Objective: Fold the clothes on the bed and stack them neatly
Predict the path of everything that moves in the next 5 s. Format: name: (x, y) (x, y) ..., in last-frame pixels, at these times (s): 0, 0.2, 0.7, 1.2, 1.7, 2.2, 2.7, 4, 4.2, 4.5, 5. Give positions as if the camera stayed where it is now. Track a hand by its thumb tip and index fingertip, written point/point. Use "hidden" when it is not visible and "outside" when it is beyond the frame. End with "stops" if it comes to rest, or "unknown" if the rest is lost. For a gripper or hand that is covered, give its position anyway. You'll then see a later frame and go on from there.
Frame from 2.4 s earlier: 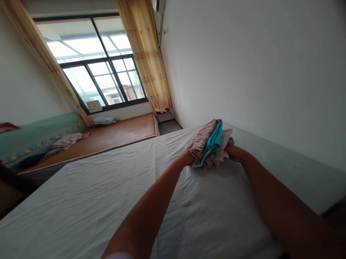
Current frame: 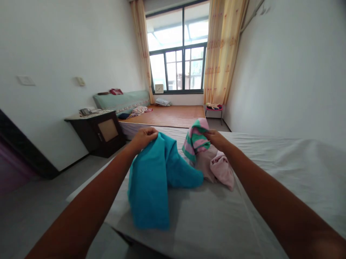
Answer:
turquoise garment: (157, 175) (153, 180) (166, 147) (173, 137) stops
pink and green striped garment: (196, 140) (196, 137) (206, 122) (201, 139) (196, 135) (161, 127) (175, 149) (171, 149) (171, 149) hidden hidden
beige garment: (205, 162) (205, 162) (205, 162) (205, 162) (205, 162) (205, 162) (204, 162) (213, 138) (198, 133) (179, 154) (176, 155)
pink T-shirt with coral collar: (222, 169) (222, 169) (222, 169) (222, 169) (222, 169) (222, 169) (222, 169) (222, 169) (222, 169) (222, 169) (226, 177)
left hand: (157, 134)/(156, 135) (157, 141)/(156, 144) (144, 107)/(144, 109) (188, 150)/(190, 144) (186, 132)/(187, 138) (129, 104)/(135, 109) (178, 148)/(179, 152) (178, 117)/(179, 120) (162, 110)/(163, 112) (142, 164)/(143, 163) (142, 163)/(142, 165)
right hand: (202, 133)/(203, 136) (203, 119)/(205, 125) (214, 104)/(210, 108) (206, 129)/(205, 130) (207, 129)/(206, 126) (206, 135)/(203, 135) (208, 162)/(207, 161) (246, 99)/(247, 98) (226, 112)/(227, 111) (223, 158)/(228, 161) (227, 169)/(226, 170)

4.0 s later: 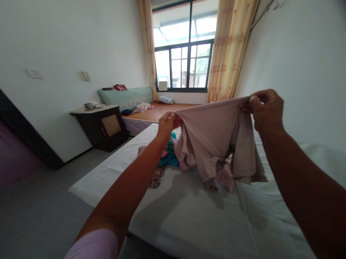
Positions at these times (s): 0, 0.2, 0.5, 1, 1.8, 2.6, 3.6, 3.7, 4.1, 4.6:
red-brown and white patterned garment: (156, 177) (156, 177) (156, 177) (150, 175) (149, 169) (163, 138) (158, 145) (157, 142) (155, 150) (159, 153)
beige garment: (214, 137) (198, 130) (178, 151) (175, 152) (175, 152) (175, 152) (166, 162) (166, 162) (163, 165) (181, 140)
pink T-shirt with coral collar: (225, 176) (225, 176) (225, 176) (224, 176) (238, 178) (211, 153) (176, 146) (174, 145) (196, 148) (237, 160)
left hand: (179, 114)/(180, 117) (163, 106)/(164, 108) (141, 159)/(142, 158) (141, 159)/(141, 160) (136, 145)/(134, 145) (156, 110)/(153, 112) (158, 140)/(156, 128) (156, 142)/(155, 129) (161, 153)/(158, 143) (186, 157)/(192, 155)
right hand: (250, 97)/(252, 96) (229, 111)/(230, 110) (223, 157)/(228, 161) (226, 169)/(225, 170) (224, 131)/(225, 131) (221, 122)/(221, 122) (173, 134)/(174, 132) (173, 133)/(173, 131) (209, 138)/(206, 139) (257, 158)/(252, 159)

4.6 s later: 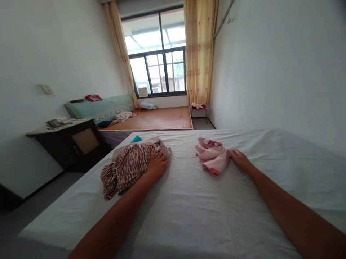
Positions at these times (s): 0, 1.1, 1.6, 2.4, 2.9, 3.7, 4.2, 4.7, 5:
pink T-shirt with coral collar: (212, 155) (243, 180) (237, 184) (214, 176) (208, 179) (210, 170) (209, 169) (207, 180) (208, 168)
left hand: (166, 162)/(172, 159) (185, 164)/(189, 163) (196, 169)/(196, 153) (182, 154)/(184, 154) (179, 160)/(179, 160) (179, 167)/(179, 159) (176, 164)/(178, 162) (165, 164)/(164, 166) (172, 154)/(172, 153)
right hand: (229, 150)/(226, 152) (265, 143)/(264, 139) (226, 173)/(224, 178) (234, 156)/(227, 152) (226, 170)/(228, 175) (235, 178)/(232, 178) (233, 204)/(228, 204) (240, 214)/(233, 209) (232, 162)/(231, 162)

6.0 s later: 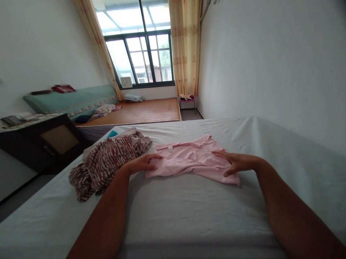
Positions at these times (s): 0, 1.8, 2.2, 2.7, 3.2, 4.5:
pink T-shirt with coral collar: (190, 159) (191, 162) (191, 164) (191, 164) (189, 161) (192, 167)
right hand: (225, 175)/(212, 152) (235, 172)/(240, 175) (249, 178)/(245, 173) (215, 151)/(209, 149) (200, 134)/(199, 135) (218, 144)/(218, 143)

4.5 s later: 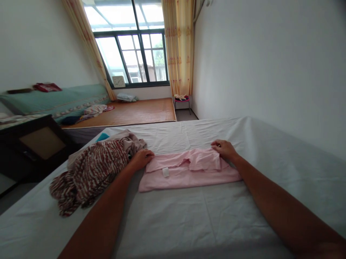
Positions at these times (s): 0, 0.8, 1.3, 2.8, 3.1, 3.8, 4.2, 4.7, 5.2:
pink T-shirt with coral collar: (188, 169) (189, 167) (188, 167) (194, 168) (199, 166) (210, 166) (203, 164) (196, 164) (192, 168)
left hand: (152, 156)/(154, 156) (150, 155)/(153, 154) (153, 158)/(154, 153) (156, 164)/(151, 165) unknown
right hand: (213, 145)/(213, 143) (205, 164)/(208, 167) (205, 164)/(209, 166) (208, 165)/(206, 167) (212, 152)/(209, 153) (218, 144)/(215, 146) (201, 161)/(194, 157) (202, 150)/(201, 145) (199, 156)/(193, 152)

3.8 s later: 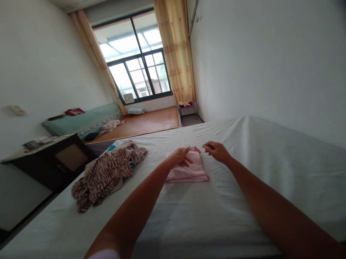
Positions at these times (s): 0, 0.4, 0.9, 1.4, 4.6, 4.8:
red-brown and white patterned garment: (105, 175) (105, 175) (105, 175) (105, 175) (159, 188) (167, 188)
pink T-shirt with coral collar: (188, 166) (183, 165) (182, 166) (177, 169) (265, 145) (261, 149)
left hand: (190, 147)/(191, 153) (178, 165)/(181, 159) (178, 170)/(180, 160) (177, 171)/(180, 161) (179, 172)/(189, 166) (164, 159)/(170, 155)
right hand: (204, 147)/(203, 148) (188, 163)/(184, 160) (193, 153)/(193, 149) (188, 159)/(184, 156) (257, 152)/(254, 149) (221, 161)/(218, 158)

